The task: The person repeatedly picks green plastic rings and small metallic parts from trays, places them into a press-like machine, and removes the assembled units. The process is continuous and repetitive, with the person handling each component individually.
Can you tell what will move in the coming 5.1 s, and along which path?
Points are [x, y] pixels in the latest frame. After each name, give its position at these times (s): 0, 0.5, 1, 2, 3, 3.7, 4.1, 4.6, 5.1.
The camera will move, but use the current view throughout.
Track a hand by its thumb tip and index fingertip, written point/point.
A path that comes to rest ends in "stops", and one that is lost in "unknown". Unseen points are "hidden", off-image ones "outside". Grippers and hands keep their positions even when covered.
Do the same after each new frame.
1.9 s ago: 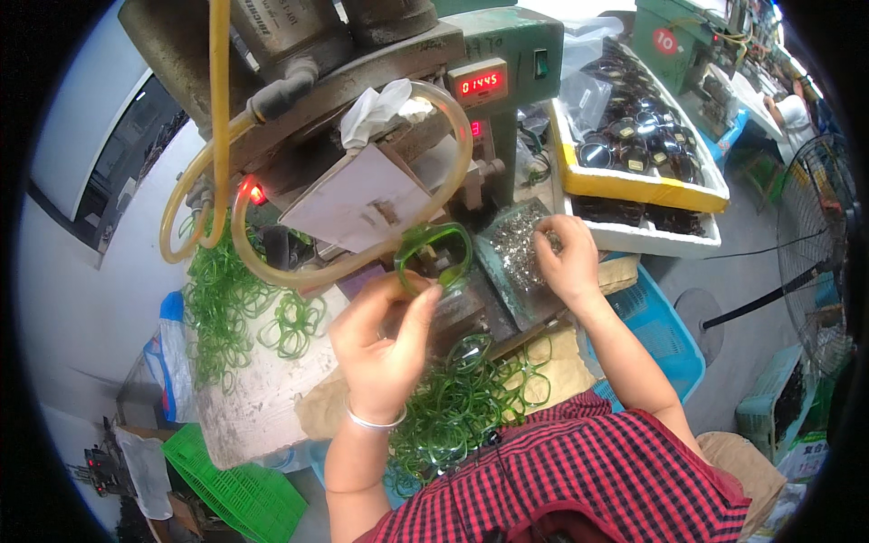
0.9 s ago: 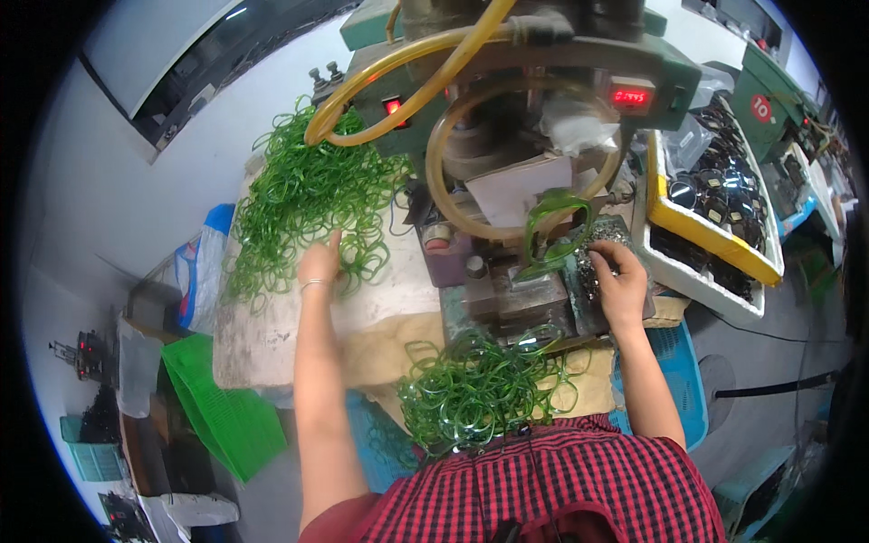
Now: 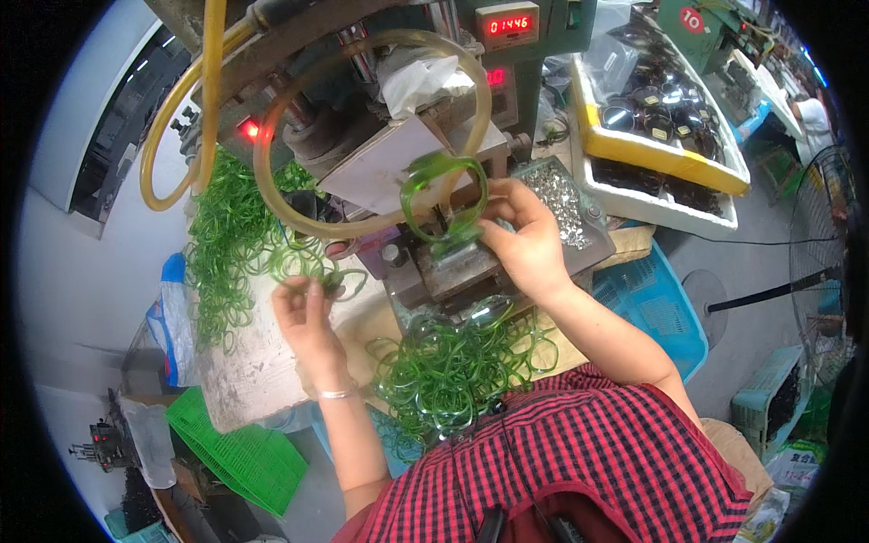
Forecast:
green plastic eyeglass frame: [318, 276] [357, 285] [473, 200] [465, 203] [465, 203] hidden hidden hidden hidden
green plastic eyeglass frame: hidden hidden hidden [315, 268] [301, 255] [383, 301] [453, 201] [462, 200] [462, 200]
left hand: [314, 286]/[299, 278] [351, 305]/[337, 296] [455, 244]/[444, 238] [327, 285]/[326, 273] [291, 280]/[282, 269] [392, 331]/[371, 315] [448, 242]/[433, 233] [409, 468]/[424, 396] [299, 277]/[318, 290]
right hand: [472, 225]/[476, 193] [501, 255]/[492, 218] [557, 210]/[559, 203] [568, 226]/[564, 218] [461, 238]/[464, 198] [557, 226]/[561, 211] [558, 202]/[558, 197] [582, 215]/[580, 202] [604, 227]/[602, 218]

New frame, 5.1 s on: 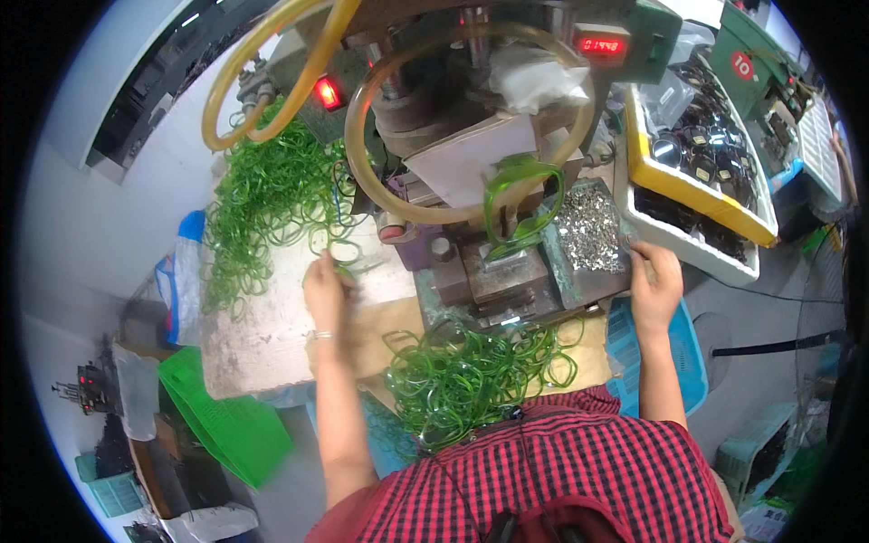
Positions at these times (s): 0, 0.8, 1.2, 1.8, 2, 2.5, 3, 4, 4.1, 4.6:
green plastic eyeglass frame: [337, 258] [333, 256] [476, 242] [532, 200] [518, 206] [518, 206] [518, 206] hidden hidden hidden
green plastic eyeglass frame: [318, 257] [318, 257] [318, 257] [318, 257] [318, 257] [310, 235] [341, 252] [509, 208] [509, 208] [528, 188]
left hand: [324, 254]/[341, 270] [321, 277]/[311, 254] [460, 275]/[454, 259] [492, 264]/[479, 237] [440, 337]/[408, 293] [321, 238]/[310, 232] [332, 240]/[336, 241] [502, 249]/[490, 238] [503, 247]/[491, 237] [513, 243]/[502, 232]
right hand: [639, 255]/[638, 246] [522, 234]/[529, 195] [540, 254]/[536, 219] [592, 226]/[594, 218] [601, 232]/[603, 223] [595, 233]/[594, 224] [549, 238]/[553, 213] [581, 240]/[588, 230] [581, 241]/[588, 231] [599, 219]/[602, 213]

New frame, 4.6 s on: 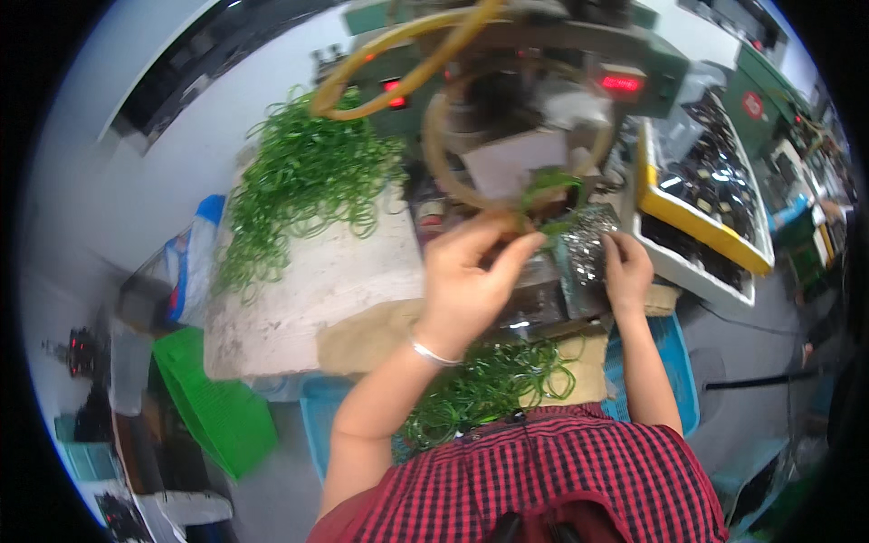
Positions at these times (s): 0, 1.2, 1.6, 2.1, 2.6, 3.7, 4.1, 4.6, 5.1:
green plastic eyeglass frame: [549, 204] [540, 223] [540, 223] hidden hidden hidden hidden hidden hidden
green plastic eyeglass frame: hidden [349, 259] [357, 235] [543, 227] [549, 210] [547, 216] [547, 216] hidden hidden
green plastic eyeglass frame: hidden hidden hidden hidden hidden [335, 255] [353, 237] [457, 253] [552, 214]
left hand: [534, 246]/[525, 237] [338, 258]/[346, 244] [333, 251]/[337, 244] [518, 262]/[511, 244] [528, 263]/[517, 244] [331, 254]/[328, 250] [357, 247]/[356, 242] [480, 275]/[475, 255] [535, 243]/[526, 234]
right hand: [607, 243]/[610, 238] [579, 264]/[576, 252] [536, 246]/[545, 216] [579, 256]/[587, 239] [596, 244]/[598, 240] [584, 263]/[581, 250] [540, 246]/[548, 215] [595, 271]/[602, 251] [586, 257]/[596, 246]

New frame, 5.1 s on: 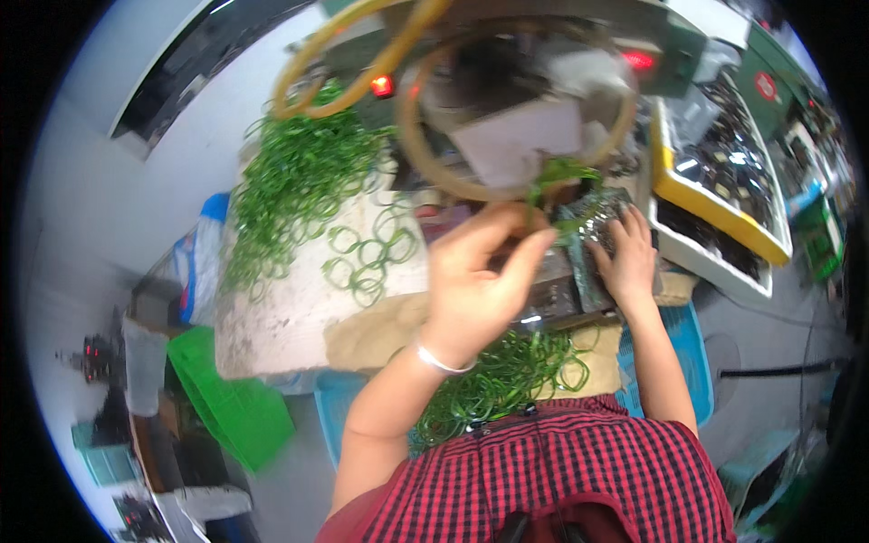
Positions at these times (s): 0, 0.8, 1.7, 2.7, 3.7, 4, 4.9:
green plastic eyeglass frame: [563, 200] [528, 203] [528, 203] hidden hidden hidden hidden
green plastic eyeglass frame: hidden [352, 221] [358, 234] [532, 201] [639, 206] [639, 206] hidden
left hand: [544, 237]/[535, 227] [349, 212]/[339, 211] [329, 254]/[324, 245] [523, 236]/[512, 223] [637, 315]/[681, 280] [630, 298]/[677, 262] [560, 55]/[580, 36]
right hand: [600, 243]/[611, 231] [598, 229]/[598, 219] [547, 237]/[549, 196] [611, 241]/[612, 236] stops

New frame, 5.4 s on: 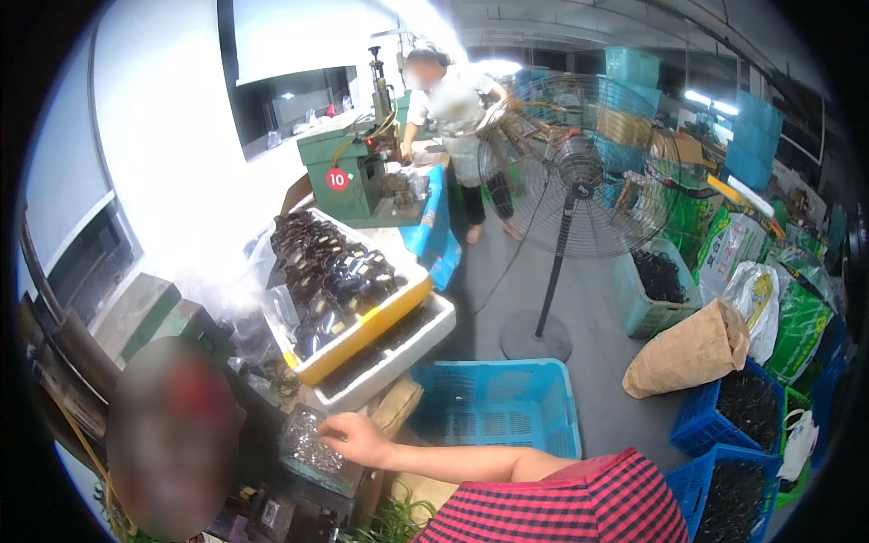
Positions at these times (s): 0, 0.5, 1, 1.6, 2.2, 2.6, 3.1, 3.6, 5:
green plastic eyeglass frame: hidden hidden hidden hidden hidden outside outside [237, 504] [237, 489]
right hand: [325, 440]/[325, 432] [328, 444]/[323, 438] [334, 445]/[329, 438] [342, 447]/[337, 443] [270, 510]/[254, 488] [273, 505]/[258, 474] [293, 511]/[267, 484] [329, 450]/[330, 443] [367, 409]/[363, 405]

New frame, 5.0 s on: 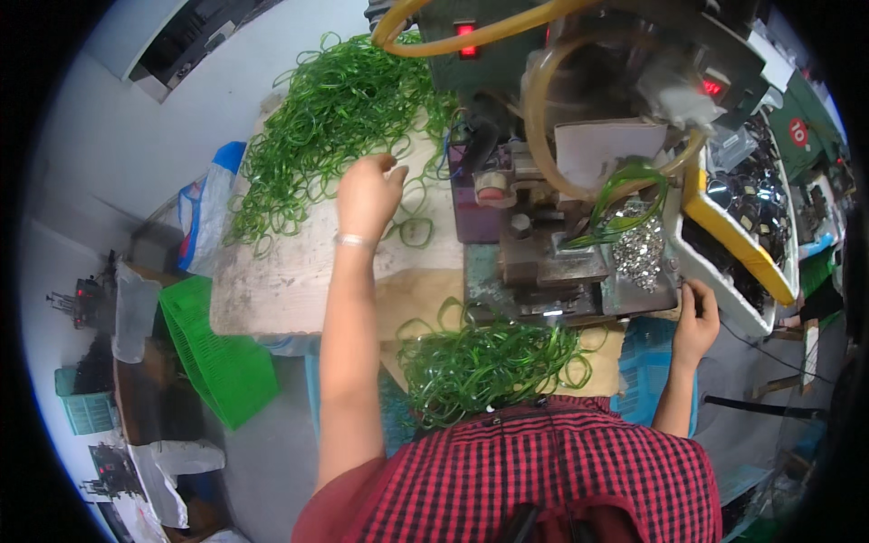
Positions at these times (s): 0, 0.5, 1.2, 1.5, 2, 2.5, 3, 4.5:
green plastic eyeglass frame: hidden [399, 184] [446, 208] [433, 146] [371, 218] [418, 169] [447, 230] [636, 202]
left hand: [405, 170]/[392, 167] [401, 177]/[400, 181] [479, 239]/[470, 213] [473, 171]/[465, 155] [405, 229]/[398, 211] [459, 170]/[460, 139] [499, 236]/[501, 215] [742, 437]/[747, 450]
right hand: [687, 288]/[687, 281] [599, 236]/[607, 207] [582, 238]/[593, 200] [629, 246]/[632, 238] [633, 227]/[634, 225] [568, 236]/[567, 210] [587, 246]/[586, 194] [639, 254]/[641, 241]

